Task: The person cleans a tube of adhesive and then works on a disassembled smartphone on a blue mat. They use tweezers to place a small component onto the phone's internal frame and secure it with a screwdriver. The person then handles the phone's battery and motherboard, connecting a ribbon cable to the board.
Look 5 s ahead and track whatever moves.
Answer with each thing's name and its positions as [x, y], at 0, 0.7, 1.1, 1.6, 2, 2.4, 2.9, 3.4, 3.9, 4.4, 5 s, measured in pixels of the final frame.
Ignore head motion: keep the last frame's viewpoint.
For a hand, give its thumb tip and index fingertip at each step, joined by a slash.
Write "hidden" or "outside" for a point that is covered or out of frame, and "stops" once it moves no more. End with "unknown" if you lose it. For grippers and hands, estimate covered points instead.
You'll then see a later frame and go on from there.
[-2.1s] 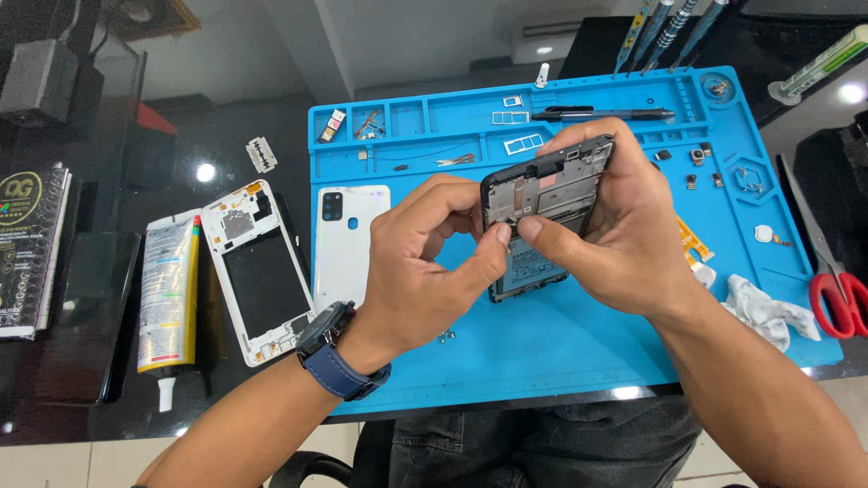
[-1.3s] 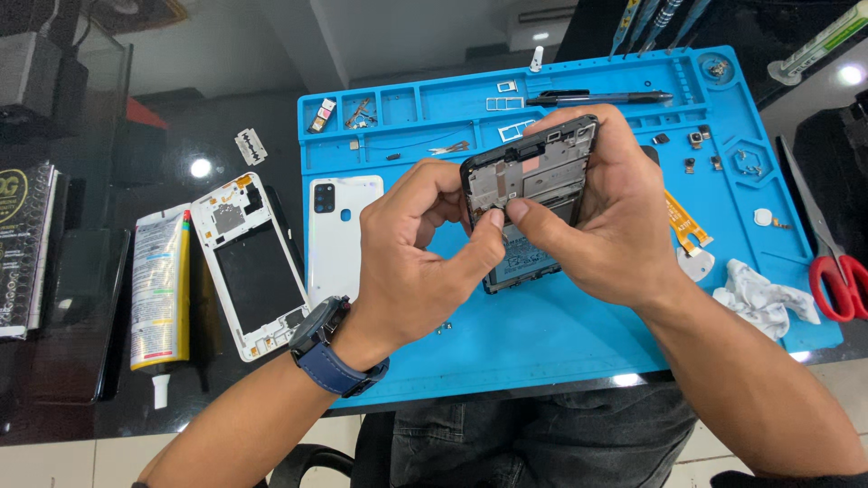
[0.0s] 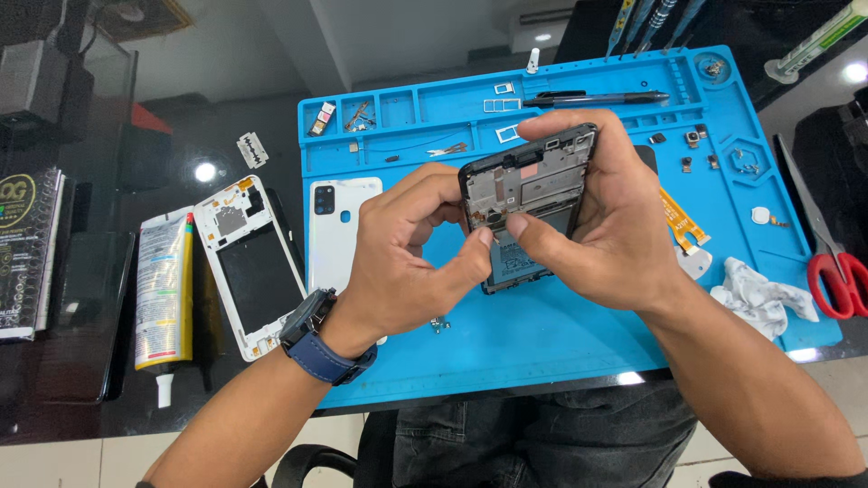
open smartphone chassis with battery: [525, 207] [529, 206] [537, 211] [532, 212] [529, 208] [531, 208] [535, 210] [536, 212] [529, 206] [547, 245] [581, 313]
left hand: [487, 233]/[493, 203] [478, 244]/[494, 211] [493, 259]/[493, 219] [494, 265]/[498, 211] [497, 236]/[500, 208] [498, 235]/[500, 202] [498, 241]/[500, 208] [498, 245]/[493, 223] [499, 232]/[507, 186] [501, 242]/[502, 198] [614, 326]/[621, 256]
right hand: [512, 215]/[531, 134] [496, 209]/[551, 143] [505, 211]/[565, 147] [501, 219]/[560, 149] [504, 207]/[555, 138] [505, 209]/[553, 137] [515, 217]/[554, 135] [502, 214]/[563, 141] [500, 201]/[554, 133] outside [675, 32]/[692, 45]

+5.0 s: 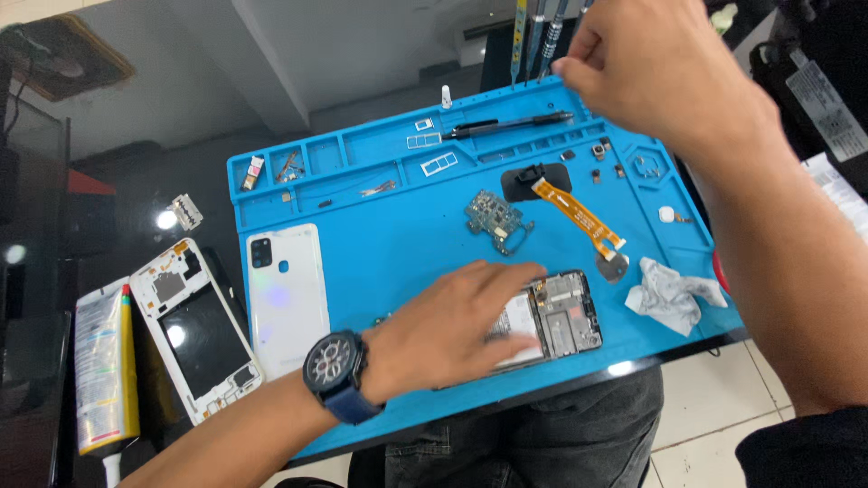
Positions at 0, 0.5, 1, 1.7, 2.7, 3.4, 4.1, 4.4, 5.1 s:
metal tweezers with yellow label: [519, 27] [517, 35] [528, 44] [706, 143] [657, 300] [661, 304] [655, 290] [684, 281] [691, 316]
left hand: [535, 343]/[542, 273] [525, 390]/[532, 300] [510, 391]/[539, 337] [522, 388]/[539, 348] [520, 381]/[532, 350] [522, 384]/[536, 350] [524, 378]/[535, 349] [521, 382]/[536, 350] [524, 373]/[536, 348]
right hand: [563, 63]/[580, 72] [511, 49]/[532, 49] [529, 36]/[551, 60] [700, 179]/[651, 144] [630, 306]/[642, 295] [625, 300]/[635, 296] [612, 287]/[618, 288] [649, 282]/[671, 254] [657, 321]/[624, 308]

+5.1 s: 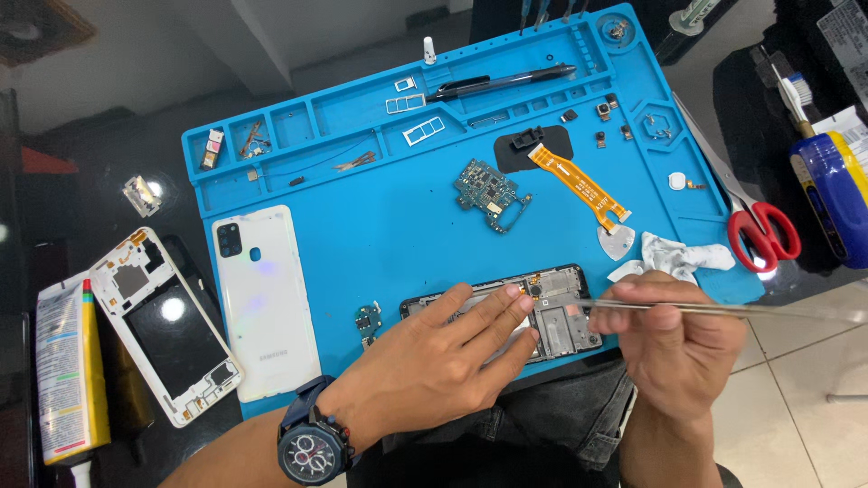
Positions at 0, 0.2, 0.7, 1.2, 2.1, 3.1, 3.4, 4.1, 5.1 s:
metal tweezers with yellow label: [698, 309] [674, 327] [672, 309] [666, 305] [664, 305] [675, 303] [672, 302] [784, 288] [715, 236]
left hand: [515, 365]/[527, 338] [519, 358]/[528, 337] [516, 361]/[529, 338] [513, 358]/[528, 337] [510, 360]/[526, 338] [513, 364]/[529, 339] [510, 363]/[528, 338] [509, 374]/[525, 339] [510, 384]/[521, 341]
right hand: [659, 310]/[623, 293] [617, 300]/[601, 299] [616, 278]/[588, 313] [610, 276]/[587, 301] [609, 275]/[586, 321] [627, 273]/[598, 332] [624, 272]/[596, 334] [758, 328]/[696, 301] [799, 185]/[867, 164]

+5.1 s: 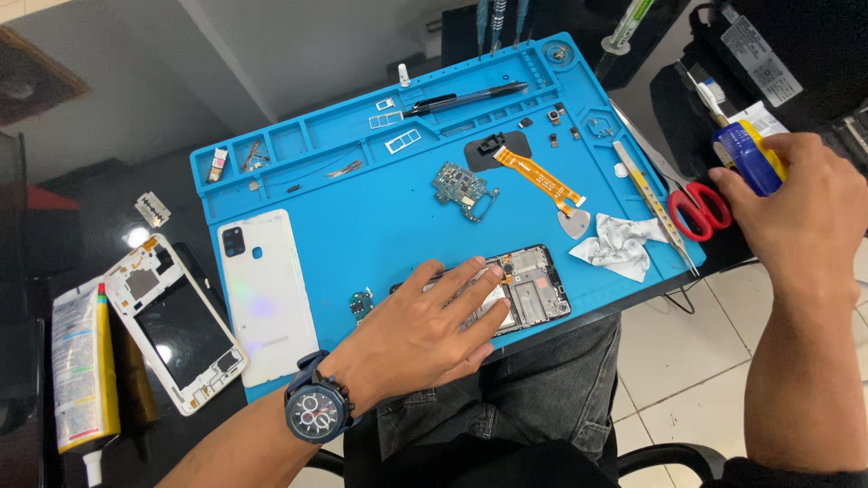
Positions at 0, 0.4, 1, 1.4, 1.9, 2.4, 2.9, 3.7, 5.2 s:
open smartphone chassis with battery: [484, 300] [484, 300] [489, 307] [490, 312] [499, 316] stops
blue and yellow electric screwdriver: [754, 163] [804, 350] [580, 427] [567, 429] [581, 437] [577, 432] [574, 430] [571, 427] [572, 437]
left hand: [493, 347]/[499, 305] [486, 341]/[496, 292] [495, 339]/[510, 299] [496, 312]/[515, 299] [503, 330]/[524, 306] [499, 327]/[527, 306] [498, 325]/[526, 303] [500, 324]/[525, 303] [502, 328]/[519, 309]
right hand: [727, 165]/[776, 143] [812, 399]/[804, 316] [597, 435]/[534, 411] [576, 427]/[525, 419] [596, 429]/[539, 433] [589, 426]/[536, 424] [585, 424]/[534, 421] [578, 422]/[529, 415] [581, 435]/[533, 426]

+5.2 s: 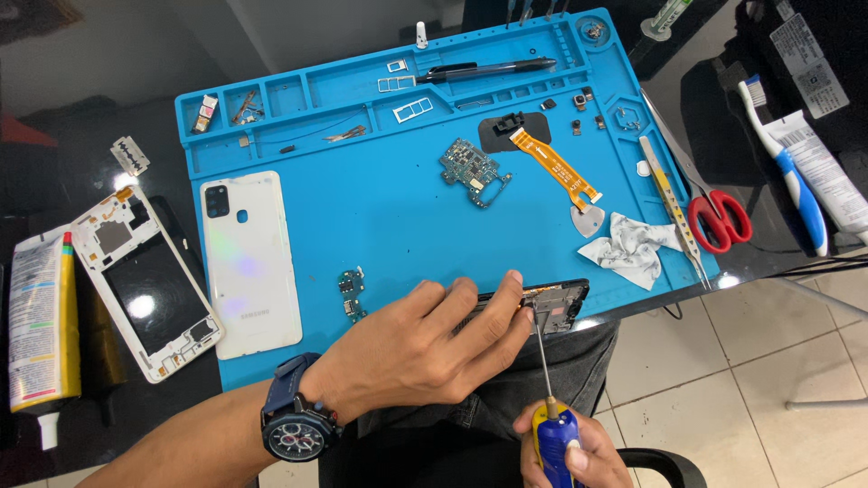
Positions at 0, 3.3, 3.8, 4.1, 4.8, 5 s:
open smartphone chassis with battery: [496, 319] [505, 325] [481, 325] stops
blue and yellow electric screwdriver: [557, 447] [655, 478] [676, 407] [676, 402] [679, 402] [689, 411]
left hand: [500, 331]/[520, 312] [505, 342]/[535, 327] [485, 333]/[501, 333] [492, 343]/[501, 333] [491, 344]/[505, 336] [491, 350]/[502, 340]
right hand: [566, 444]/[516, 427] outside/[601, 451] [638, 433]/[639, 356] [645, 420]/[643, 346] [643, 425]/[640, 346] [652, 437]/[645, 356]

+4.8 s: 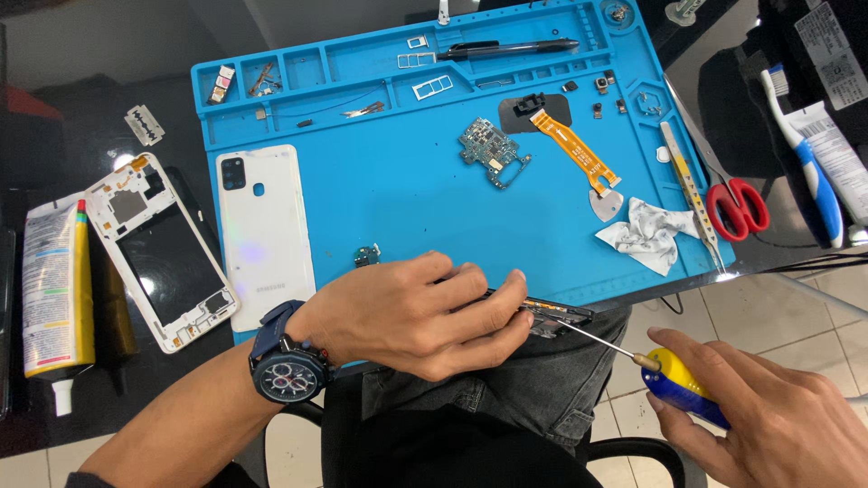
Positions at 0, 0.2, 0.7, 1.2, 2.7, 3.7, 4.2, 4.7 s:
open smartphone chassis with battery: [499, 306] [499, 307] [497, 309] [499, 307] [480, 281] [470, 281] [472, 284] [460, 280]
blue and yellow electric screwdriver: [686, 389] [696, 397] [686, 395] [695, 397] [630, 438] [791, 411] [812, 160] [769, 134]
left hand: [508, 322]/[522, 315] [507, 329]/[520, 319] [508, 331]/[523, 319] [504, 320]/[519, 315] [473, 324]/[509, 246] [481, 323]/[501, 250] [463, 344]/[492, 245] [366, 184]/[392, 176]
right hand: [649, 411]/[649, 333] [657, 422]/[653, 343] [647, 414]/[647, 339] [654, 421]/[655, 347] [614, 436]/[593, 399] [774, 410]/[796, 336] [776, 154]/[838, 130] [738, 122]/[790, 104]

